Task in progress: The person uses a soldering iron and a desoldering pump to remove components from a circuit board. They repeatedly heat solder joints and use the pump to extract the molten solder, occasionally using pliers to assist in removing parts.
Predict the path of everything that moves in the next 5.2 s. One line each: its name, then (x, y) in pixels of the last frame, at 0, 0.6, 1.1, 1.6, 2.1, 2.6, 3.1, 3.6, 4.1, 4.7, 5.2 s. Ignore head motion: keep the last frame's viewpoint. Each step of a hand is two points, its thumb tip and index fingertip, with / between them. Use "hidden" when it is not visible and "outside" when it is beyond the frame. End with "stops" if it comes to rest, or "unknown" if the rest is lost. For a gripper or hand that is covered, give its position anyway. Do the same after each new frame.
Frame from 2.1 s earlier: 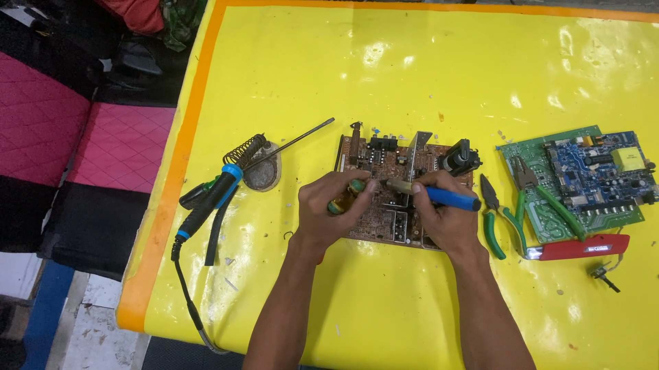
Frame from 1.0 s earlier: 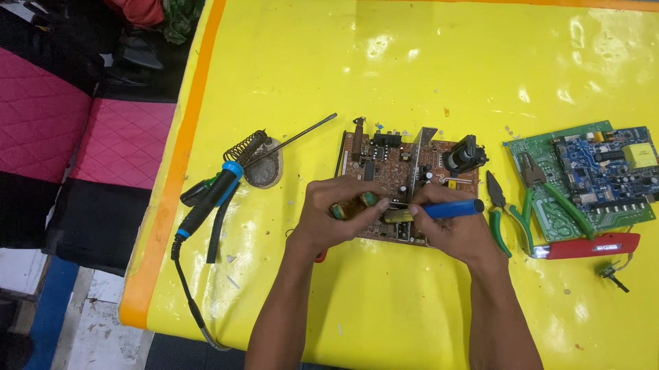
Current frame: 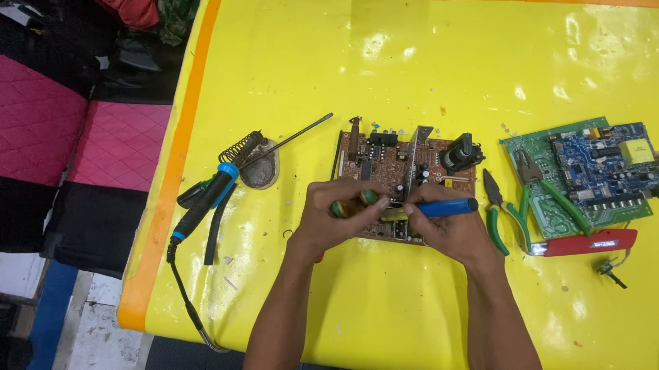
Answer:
blue-handled brush: (428, 210) (430, 214) (425, 213) (427, 211) (422, 211) (421, 209) (416, 214) stops
green and amber screwdriver: (353, 203) (345, 200) (351, 203) (344, 200) (339, 203) (333, 200) (325, 193) (330, 192) (341, 195) (347, 197) (347, 203)
left hand: (386, 209)/(385, 195) (377, 206)/(379, 194) (381, 209)/(384, 196) (375, 209)/(377, 198) (371, 208)/(374, 193) (365, 207)/(366, 190) (357, 190)/(358, 176) (361, 187)/(361, 174) (370, 191)/(372, 180) (375, 190)/(378, 178) (379, 200)/(381, 190)

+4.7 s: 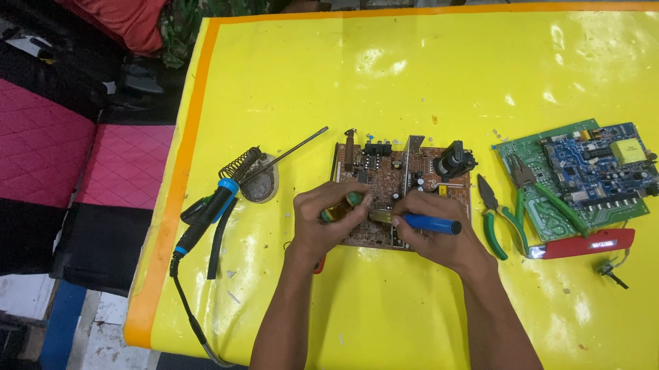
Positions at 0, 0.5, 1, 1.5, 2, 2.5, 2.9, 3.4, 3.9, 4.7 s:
blue-handled brush: (413, 221) (414, 221) (420, 220) (424, 223) (416, 223) (422, 228) (435, 218) (489, 182) (466, 176) (470, 178)
green and amber screwdriver: (341, 207) (342, 212) (342, 213) (347, 214) (350, 215) (349, 216) (349, 213) (350, 215) (339, 213) (356, 200)
left hand: (368, 199)/(370, 187) (372, 208)/(373, 198) (372, 208)/(373, 199) (377, 213)/(379, 202) (379, 215)/(382, 204) (379, 216)/(380, 204) (377, 212)/(380, 202) (381, 202)/(380, 195) (363, 195)/(362, 190) (376, 187)/(369, 176)
right hand: (395, 214)/(396, 218) (391, 214)/(396, 221) (400, 213)/(404, 220) (398, 217)/(403, 226) (392, 220)/(394, 226) (397, 226)/(400, 231) (410, 220)/(410, 222) (476, 166)/(468, 173) (453, 162)/(452, 163) (458, 165)/(455, 169)

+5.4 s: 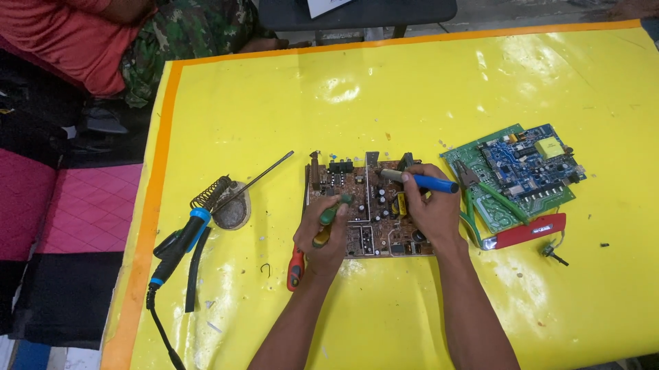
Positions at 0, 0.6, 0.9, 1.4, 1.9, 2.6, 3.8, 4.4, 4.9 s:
blue-handled brush: (418, 180) (410, 184) (408, 184) (409, 187) (432, 186) (448, 186) (444, 191) (424, 203) (427, 208)
left hand: (342, 207)/(335, 200) (336, 203)/(331, 195) (336, 204)/(330, 196) (328, 204)/(322, 196) (333, 201)/(328, 191) (333, 203)/(328, 195) (328, 202)/(324, 192) (329, 203)/(324, 195) (337, 204)/(332, 195)
right hand: (407, 169)/(406, 172) (396, 178)/(401, 173) (395, 178)/(398, 172) (396, 181)/(399, 175) (419, 177)/(421, 183) (437, 183)/(438, 194) (433, 191)/(433, 201) (407, 202)/(408, 212) (409, 209)/(410, 215)

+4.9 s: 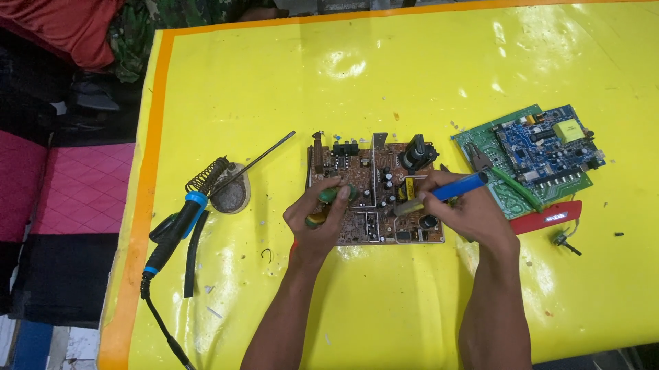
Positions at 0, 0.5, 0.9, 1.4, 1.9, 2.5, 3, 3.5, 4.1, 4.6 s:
blue-handled brush: (440, 194) (446, 194) (446, 193) (448, 194) (442, 199) (449, 194) (449, 193) (462, 192) (475, 178) (481, 183)
right hand: (420, 195)/(420, 201) (425, 194)/(429, 201) (424, 193)/(427, 200) (427, 194)/(428, 200) (422, 196)/(423, 203) (430, 193)/(432, 202) (427, 192)/(427, 199) (444, 191)/(443, 199) (460, 173)/(457, 181) (462, 176)/(461, 184)

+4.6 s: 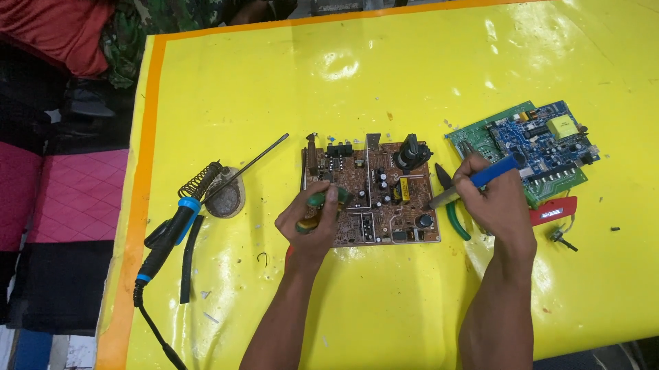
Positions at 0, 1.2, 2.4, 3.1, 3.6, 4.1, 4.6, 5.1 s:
blue-handled brush: (475, 181) (473, 172) (458, 181) (452, 187) (410, 194) (412, 189) (409, 192) (426, 174)
right hand: (455, 174)/(455, 183) (454, 165)/(452, 173) (442, 174)/(440, 182) (433, 176)/(430, 181) (391, 184)/(396, 190) (393, 179)/(394, 188) (391, 181)/(394, 188) (408, 161)/(412, 159)

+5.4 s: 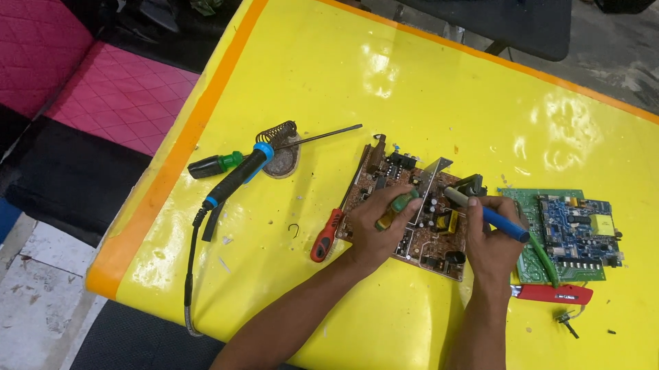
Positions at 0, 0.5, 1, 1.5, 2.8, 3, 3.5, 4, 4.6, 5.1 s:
blue-handled brush: (486, 214) (486, 211) (478, 209) (478, 209) (470, 206) (478, 207) (478, 211) (483, 216) (500, 222) (510, 224)
green and amber screwdriver: (393, 210) (390, 209) (395, 207) (393, 206) (392, 205) (390, 203) (392, 205) (391, 203) (379, 193) (379, 195)
left hand: (418, 203)/(412, 189) (413, 201)/(408, 184) (417, 202)/(411, 185) (415, 201)/(409, 185) (414, 197)/(409, 182) (411, 197)/(405, 182) (414, 198)/(411, 183) (412, 196)/(408, 181) (400, 186)/(395, 172) (399, 191)/(395, 176)
right hand: (477, 197)/(477, 200) (478, 197)/(475, 199) (472, 193)/(475, 195) (472, 194)/(470, 197) (457, 194)/(459, 190) (473, 198)/(470, 196) (472, 201)/(471, 200) (475, 204)/(472, 205) (490, 209)/(487, 211) (499, 210)/(497, 216)

